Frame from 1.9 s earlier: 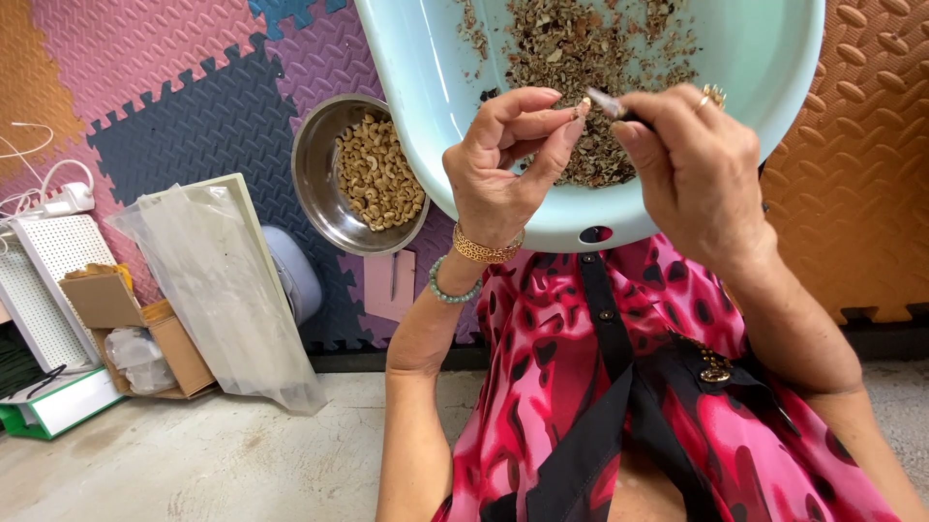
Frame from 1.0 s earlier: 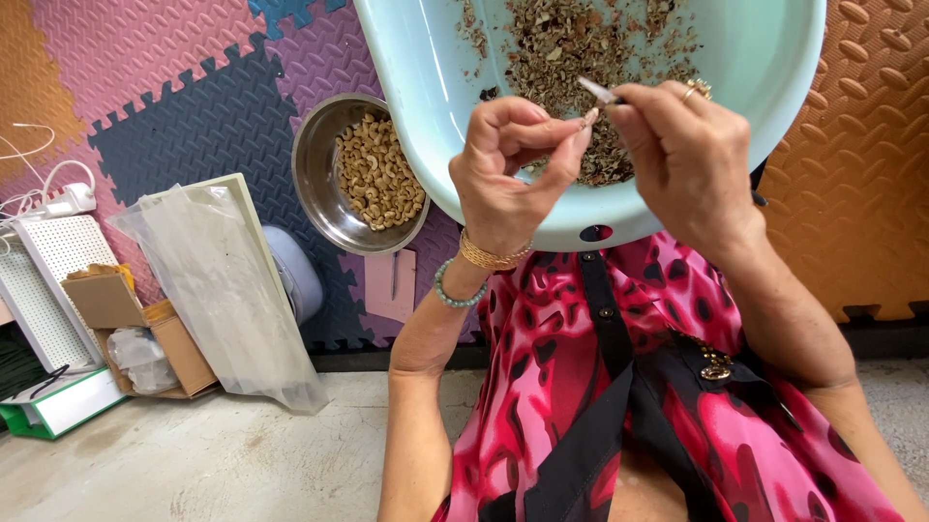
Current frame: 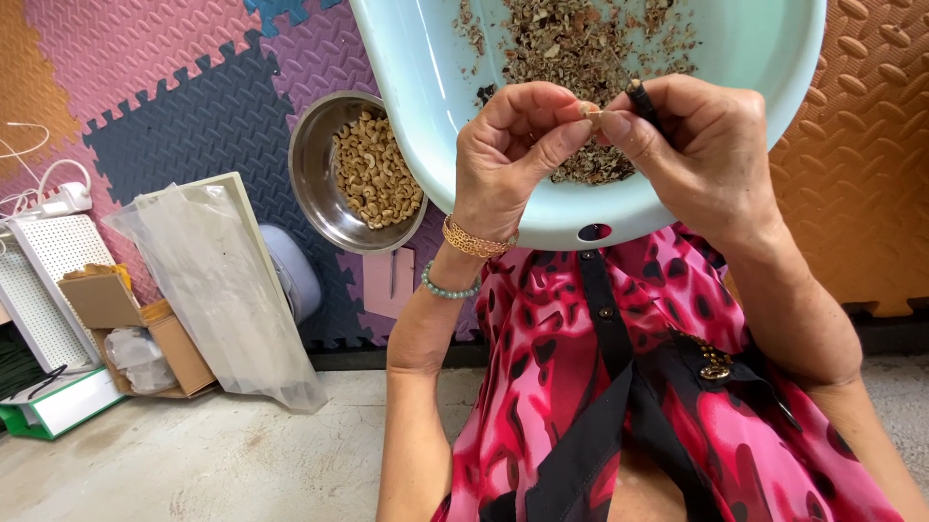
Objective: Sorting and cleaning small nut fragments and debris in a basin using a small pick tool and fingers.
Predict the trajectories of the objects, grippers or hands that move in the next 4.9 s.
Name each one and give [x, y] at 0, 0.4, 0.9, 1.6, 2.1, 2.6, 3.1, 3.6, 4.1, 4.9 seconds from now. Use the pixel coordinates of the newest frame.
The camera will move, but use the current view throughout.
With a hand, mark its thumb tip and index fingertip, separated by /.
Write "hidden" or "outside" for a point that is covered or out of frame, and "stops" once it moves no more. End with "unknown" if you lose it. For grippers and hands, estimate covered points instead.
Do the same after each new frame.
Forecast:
small black-handled knife: [643, 104] [643, 91] [639, 101] [621, 124] [618, 116] [631, 96] [625, 124] [628, 104] [659, 120] [649, 88]
pale cashew piece with brown skin: [591, 110] [597, 97] [588, 112] [580, 98] [580, 96] [601, 113] [582, 100] [605, 126] [597, 120] [607, 112]
left hand: [579, 140]/[566, 101] [587, 141]/[570, 84] [575, 129]/[571, 93] [555, 115]/[542, 82] [554, 113]/[534, 81] [572, 128]/[551, 94] [555, 116]/[530, 86] [571, 133]/[553, 93] [566, 130]/[546, 90] [591, 136]/[564, 99]
right hand: [606, 123]/[610, 121] [614, 117]/[612, 114] [602, 127]/[604, 120] [624, 120]/[616, 99] [629, 112]/[623, 87] [631, 92]/[632, 69] [632, 118]/[622, 102] [632, 99]/[628, 85] [620, 123]/[626, 96] [621, 110]/[619, 113]

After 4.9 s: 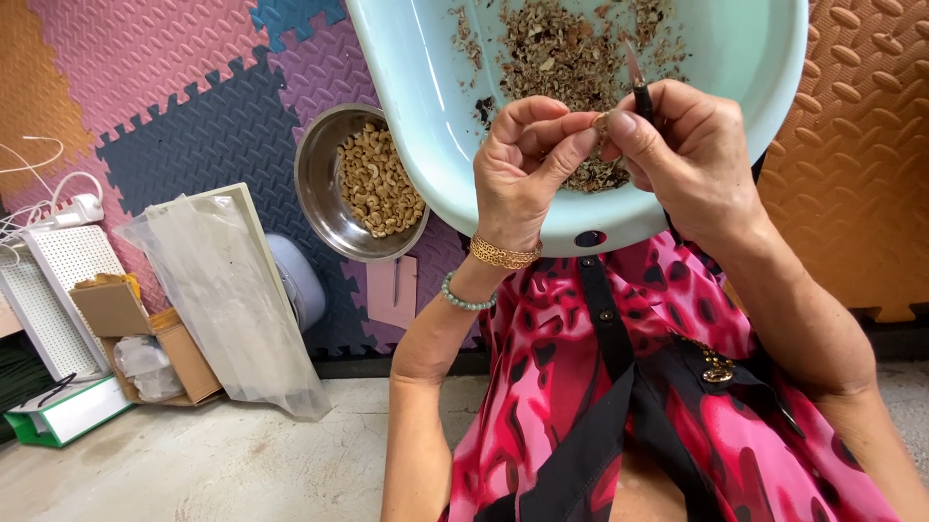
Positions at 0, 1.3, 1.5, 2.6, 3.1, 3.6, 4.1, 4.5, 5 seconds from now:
small black-handled knife: [643, 101] [612, 132] [609, 129] [612, 127] [623, 90] [613, 127] [609, 122] [619, 92] [642, 114]
pale cashew piece with brown skin: [602, 125] [580, 109] [580, 111] [584, 108] [589, 115] [582, 103] [578, 102] [587, 111] [598, 125]
left hand: [587, 148]/[561, 113] [560, 138]/[522, 99] [562, 141]/[522, 100] [563, 136]/[522, 101] [568, 142]/[530, 105] [557, 132]/[522, 101] [555, 132]/[519, 104] [567, 140]/[531, 110] [577, 147]/[574, 103]
right hand: [616, 122]/[615, 125] [623, 125]/[617, 102] [619, 117]/[612, 96] [621, 121]/[613, 104] [626, 90]/[620, 76] [618, 129]/[613, 110] [619, 117]/[612, 94] [624, 98]/[618, 74] [618, 132]/[622, 112]

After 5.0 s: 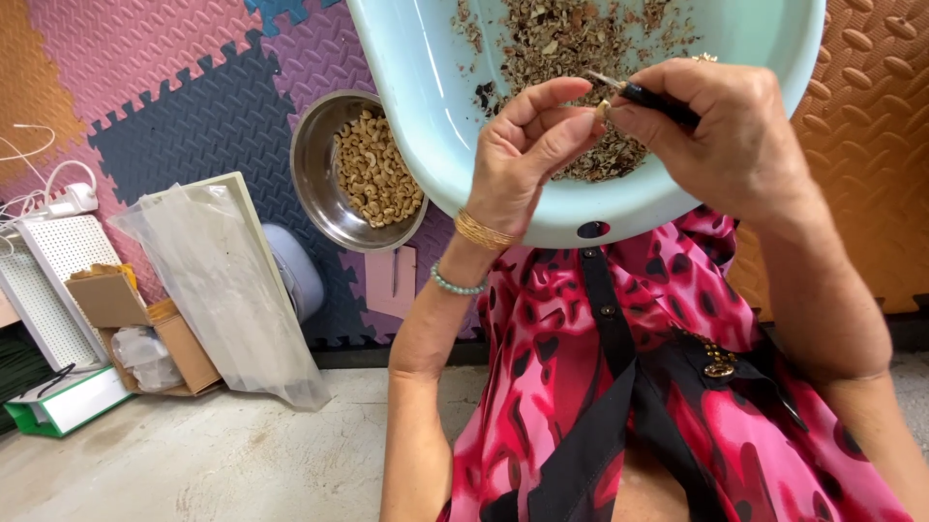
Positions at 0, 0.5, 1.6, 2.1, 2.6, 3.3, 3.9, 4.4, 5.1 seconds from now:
small black-handled knife: [649, 99] [651, 85] [621, 92] [626, 100] [622, 113] [636, 90] [631, 70] [548, 38] [554, 20]
pale cashew piece with brown skin: [602, 110] [600, 104] [592, 93] [588, 88] [581, 84] [603, 106] [397, 119] [363, 165] hidden
left hand: [580, 134]/[578, 86] [583, 129]/[591, 109] [588, 119]/[584, 102] [576, 110]/[579, 91] [561, 104]/[568, 82] [585, 121]/[593, 101] [394, 131]/[382, 103] [364, 173]/[358, 163] [442, 106]/[436, 80]
right hand: [623, 117]/[627, 96] [630, 104]/[637, 78] [625, 89]/[631, 76] [629, 106]/[629, 92] [626, 113]/[626, 98] [635, 94]/[638, 79] [658, 65]/[664, 77] [564, 39]/[551, 22] [548, 47]/[550, 28]

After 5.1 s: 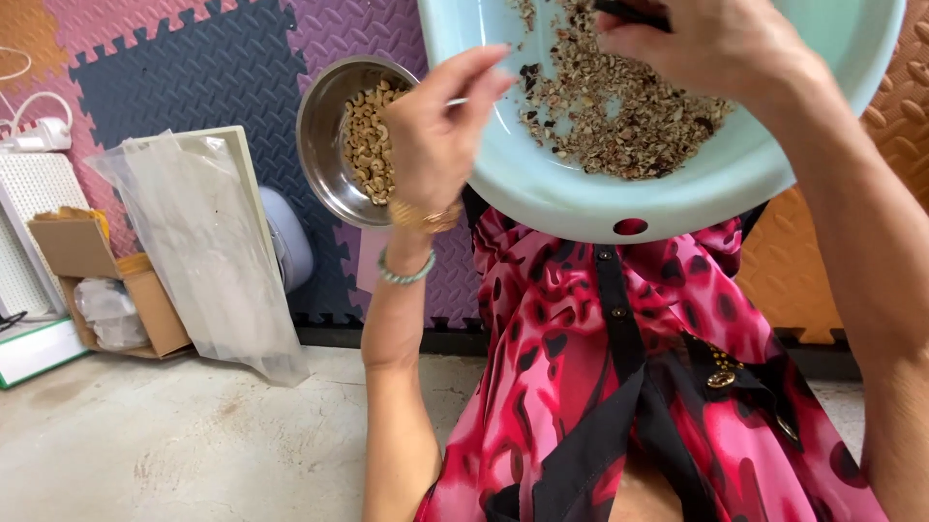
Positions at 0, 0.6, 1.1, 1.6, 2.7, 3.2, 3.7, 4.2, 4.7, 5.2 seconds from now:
small black-handled knife: [624, 12] [661, 14] [622, 9] [646, 1] [646, 63] [654, 64] [612, 101] [613, 111] [621, 96] [643, 97]
small cashew piece with brown skin: hidden hidden hidden [601, 35] [593, 88] [595, 95] [577, 94] [581, 95] [583, 105] [594, 105]
left hand: [508, 81]/[505, 52] [601, 85]/[601, 46] [600, 84]/[592, 74] [591, 73]/[590, 25] [574, 120]/[578, 86] [578, 124]/[575, 93] [577, 120]/[567, 89] [574, 128]/[568, 90] [578, 131]/[572, 99] [592, 131]/[588, 95]
right hand: [614, 39]/[618, 19] [619, 61]/[618, 44] [638, 26]/[636, 6] [621, 42]/[618, 35] [606, 88]/[603, 80] [608, 90]/[607, 90] [620, 100]/[611, 81] [616, 107]/[610, 86] [628, 95]/[623, 73] [604, 115]/[611, 95]

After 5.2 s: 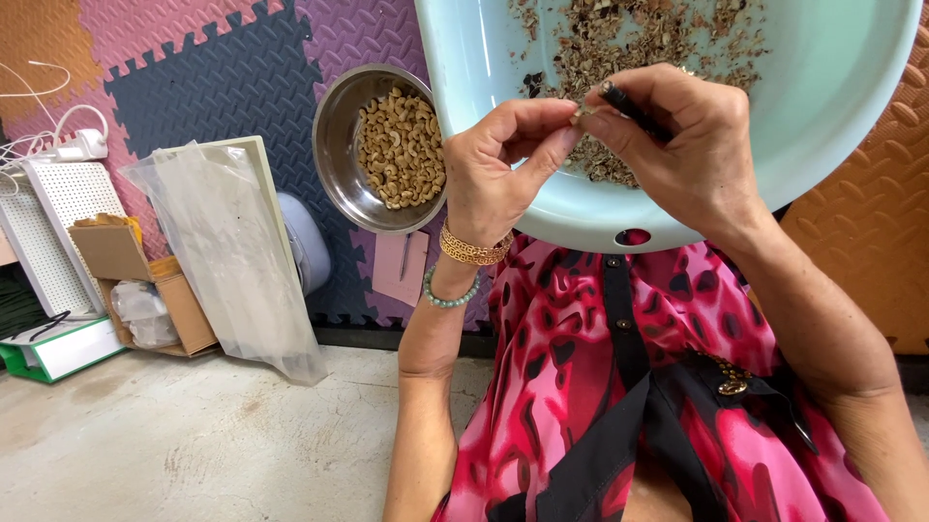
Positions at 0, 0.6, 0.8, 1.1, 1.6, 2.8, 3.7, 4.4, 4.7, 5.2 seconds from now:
small black-handled knife: [627, 106] [610, 107] [598, 118] [592, 121] [579, 109] [582, 123] [571, 121] [617, 106] stops
small cashew piece with brown skin: [578, 115] [564, 113] [563, 105] [561, 107] [560, 120] [544, 107] [530, 108] [550, 109] [559, 111] [561, 117]
left hand: [576, 141]/[570, 106] [567, 134]/[537, 102] [561, 130]/[523, 109] [557, 133]/[515, 117] [556, 138]/[520, 118] [536, 131]/[492, 112] [527, 133]/[482, 120] [546, 136]/[515, 98] [559, 137]/[532, 100] [552, 134]/[543, 108]
right hand: [589, 124]/[595, 105] [609, 105]/[601, 83] [599, 114]/[594, 97] [595, 115]/[594, 98] [587, 100]/[583, 85] [588, 124]/[582, 103] [578, 118]/[573, 100] [573, 117]/[579, 101] [572, 119]/[575, 97] [574, 127]/[576, 113]

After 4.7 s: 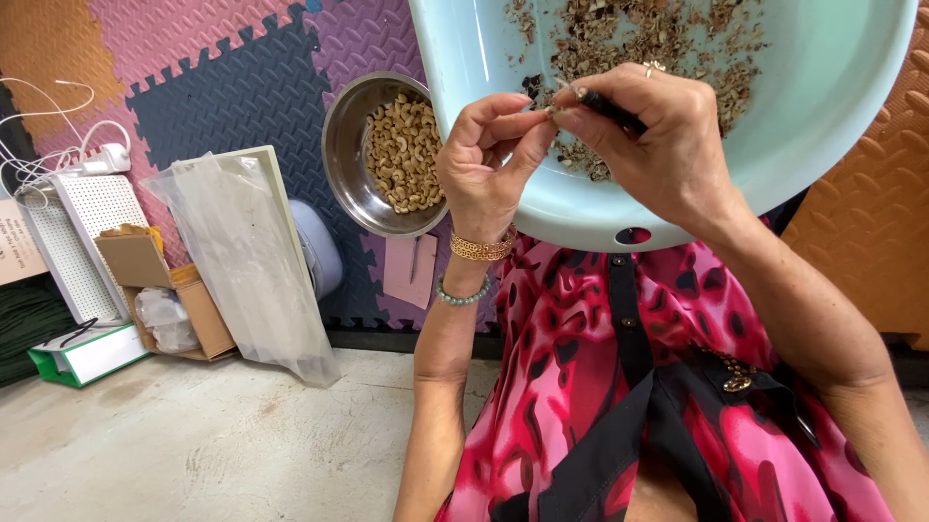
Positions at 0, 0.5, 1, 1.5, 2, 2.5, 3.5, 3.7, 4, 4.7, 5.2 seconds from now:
small black-handled knife: [607, 107] [609, 107] [611, 95] [595, 101] [584, 104] [586, 101] [582, 105] [584, 104] [582, 104] [582, 83] [614, 97]
small cashew piece with brown skin: [550, 112] [553, 117] [568, 106] [547, 100] [550, 104] [551, 93] [542, 87] [543, 87] [542, 87] [561, 102] [566, 102]
left hand: [551, 137]/[524, 102] [543, 134]/[534, 109] [552, 134]/[539, 104] [529, 111]/[527, 83] [538, 121]/[524, 78] [539, 121]/[523, 81] [527, 115]/[510, 77] [528, 116]/[510, 74] [531, 119]/[511, 77] [546, 128]/[532, 90] [559, 132]/[536, 93]
right hand: [564, 118]/[566, 97] [567, 126]/[568, 113] [573, 123]/[571, 124] [593, 100]/[585, 76] [582, 107]/[577, 84] [583, 104]/[578, 82] [583, 103]/[579, 83] [586, 98]/[581, 79] [587, 99]/[583, 80] [586, 77]/[585, 56] [582, 110]/[592, 89]

